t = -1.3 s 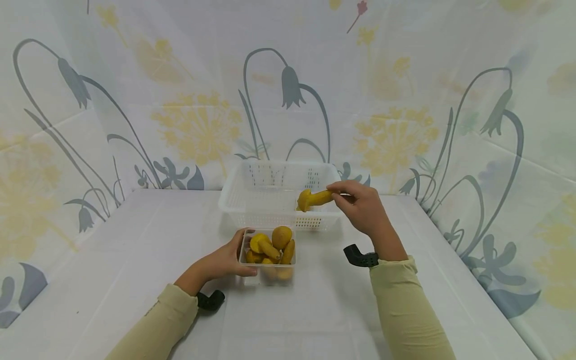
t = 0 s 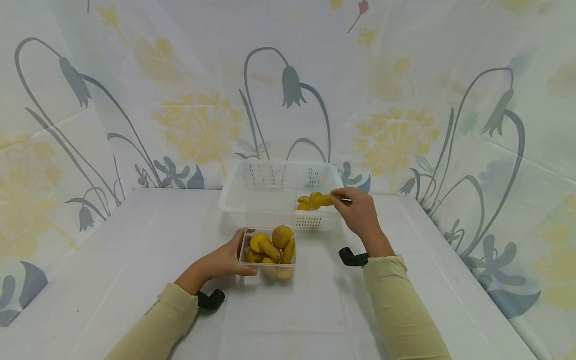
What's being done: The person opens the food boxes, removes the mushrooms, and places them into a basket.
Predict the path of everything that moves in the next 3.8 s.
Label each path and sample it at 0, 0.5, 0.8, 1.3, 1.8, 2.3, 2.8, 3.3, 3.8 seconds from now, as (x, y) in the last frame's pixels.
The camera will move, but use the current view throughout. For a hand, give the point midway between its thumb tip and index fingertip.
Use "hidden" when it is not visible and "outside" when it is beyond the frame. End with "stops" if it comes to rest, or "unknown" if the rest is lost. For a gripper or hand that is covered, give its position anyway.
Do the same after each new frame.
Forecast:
yellow mushroom: (321, 200) (324, 204) (325, 205) (326, 210) stops
right hand: (334, 196) (332, 202) (332, 204) (332, 203) (336, 198) (329, 197) (311, 206) (293, 221) (279, 235)

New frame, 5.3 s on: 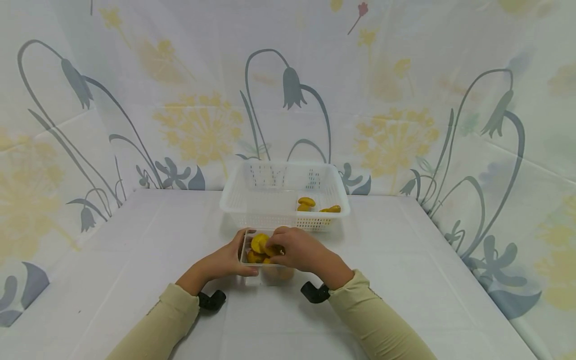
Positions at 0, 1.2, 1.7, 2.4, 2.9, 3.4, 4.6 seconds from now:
yellow mushroom: (263, 245) (267, 242) (273, 231) (284, 214) (292, 205) (301, 198) (313, 191)
right hand: (271, 256) (282, 236) (289, 227) (302, 211) (313, 203) (320, 197) (330, 194)

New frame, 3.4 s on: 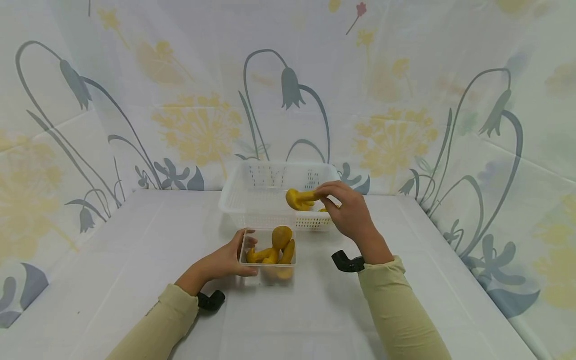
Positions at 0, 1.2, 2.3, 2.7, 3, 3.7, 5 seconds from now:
yellow mushroom: (300, 198) (312, 191) (307, 202) hidden hidden hidden hidden
right hand: (319, 197) (329, 194) (323, 203) (317, 204) (308, 208) (294, 220) (278, 239)

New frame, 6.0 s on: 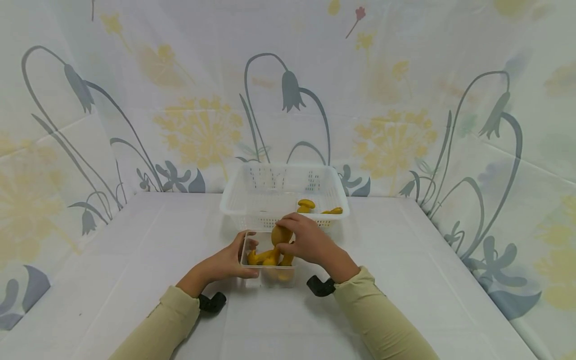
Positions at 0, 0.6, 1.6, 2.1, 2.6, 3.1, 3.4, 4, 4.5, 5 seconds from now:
yellow mushroom: (281, 236) (287, 224) (309, 204) (316, 199) (314, 199) (314, 200) (312, 203) (309, 209) stops
right hand: (279, 236) (285, 223) (310, 203) (317, 198) (316, 197) (314, 199) (313, 202) (315, 203) (315, 204) (307, 208)

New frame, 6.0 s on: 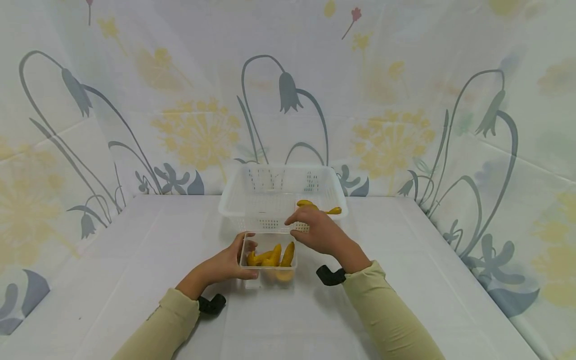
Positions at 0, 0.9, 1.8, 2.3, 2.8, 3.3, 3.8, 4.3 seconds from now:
yellow mushroom: (286, 260) (286, 260) (286, 263) (283, 263) (285, 257) (288, 250) (292, 237) (301, 219)
right hand: (291, 229) (287, 244) (287, 255) (285, 257) (282, 253) (292, 241) (298, 230) (310, 215)

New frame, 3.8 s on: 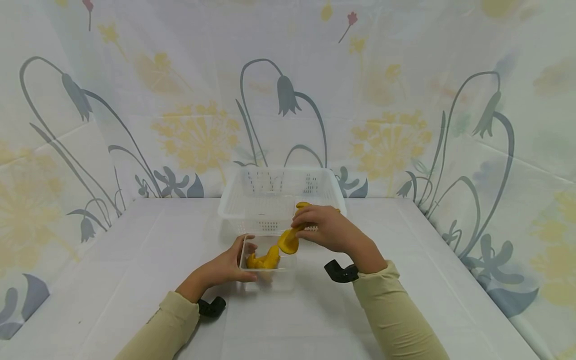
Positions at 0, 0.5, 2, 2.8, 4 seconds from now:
yellow mushroom: (291, 239) (300, 221) (323, 204) (324, 196) (325, 204)
right hand: (297, 232) (309, 216) (332, 196) (335, 196) (333, 205)

